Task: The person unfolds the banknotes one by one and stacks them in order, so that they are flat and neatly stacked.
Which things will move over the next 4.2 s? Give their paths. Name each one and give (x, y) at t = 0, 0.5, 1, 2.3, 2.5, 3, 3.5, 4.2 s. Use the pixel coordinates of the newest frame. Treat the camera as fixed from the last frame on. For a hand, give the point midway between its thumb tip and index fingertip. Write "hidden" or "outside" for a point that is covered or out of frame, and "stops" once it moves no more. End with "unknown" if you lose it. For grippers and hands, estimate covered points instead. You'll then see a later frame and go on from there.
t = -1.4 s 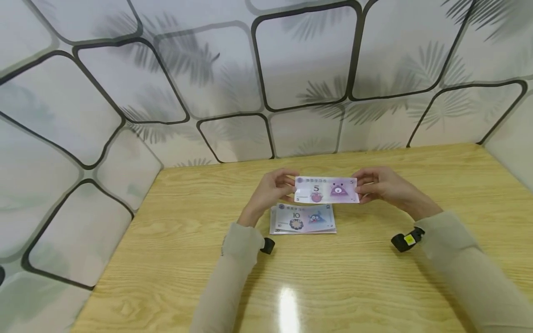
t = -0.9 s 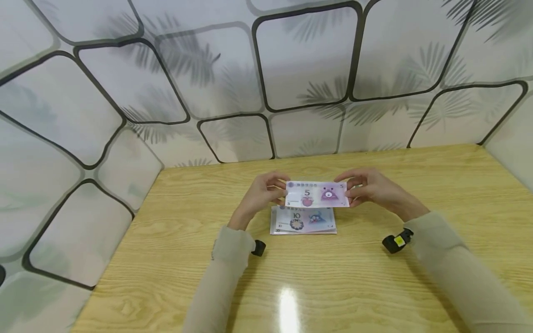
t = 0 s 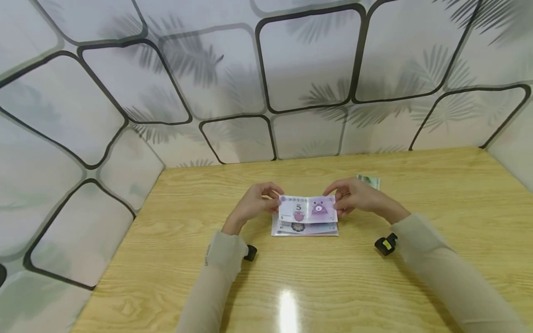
purple 5 toy banknote: (308, 209) (308, 217) (317, 219) stops
left hand: (282, 199) (282, 207) (278, 198) (321, 183) (327, 182) (340, 184) (348, 184) (356, 188)
right hand: (328, 201) (328, 208) (338, 199) (376, 185) (378, 184) (382, 183) (380, 182) (372, 180)

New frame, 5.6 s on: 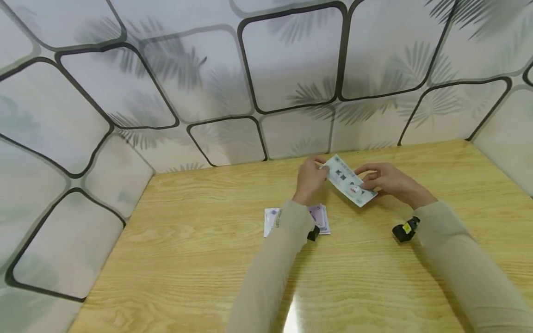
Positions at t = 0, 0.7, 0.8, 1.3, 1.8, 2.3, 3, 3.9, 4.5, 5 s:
green toy banknote: (348, 181) (339, 175) (338, 174) (333, 174) (329, 176) (324, 179) (315, 183) (307, 191) (300, 201) (299, 209)
left hand: (326, 164) (314, 168) (313, 169) (308, 168) (304, 171) (296, 175) (286, 179) (278, 186) (274, 194) (273, 201)
right hand: (355, 180) (359, 179) (362, 178) (357, 173) (352, 175) (348, 178) (336, 176) (330, 184) (323, 192) (321, 200)

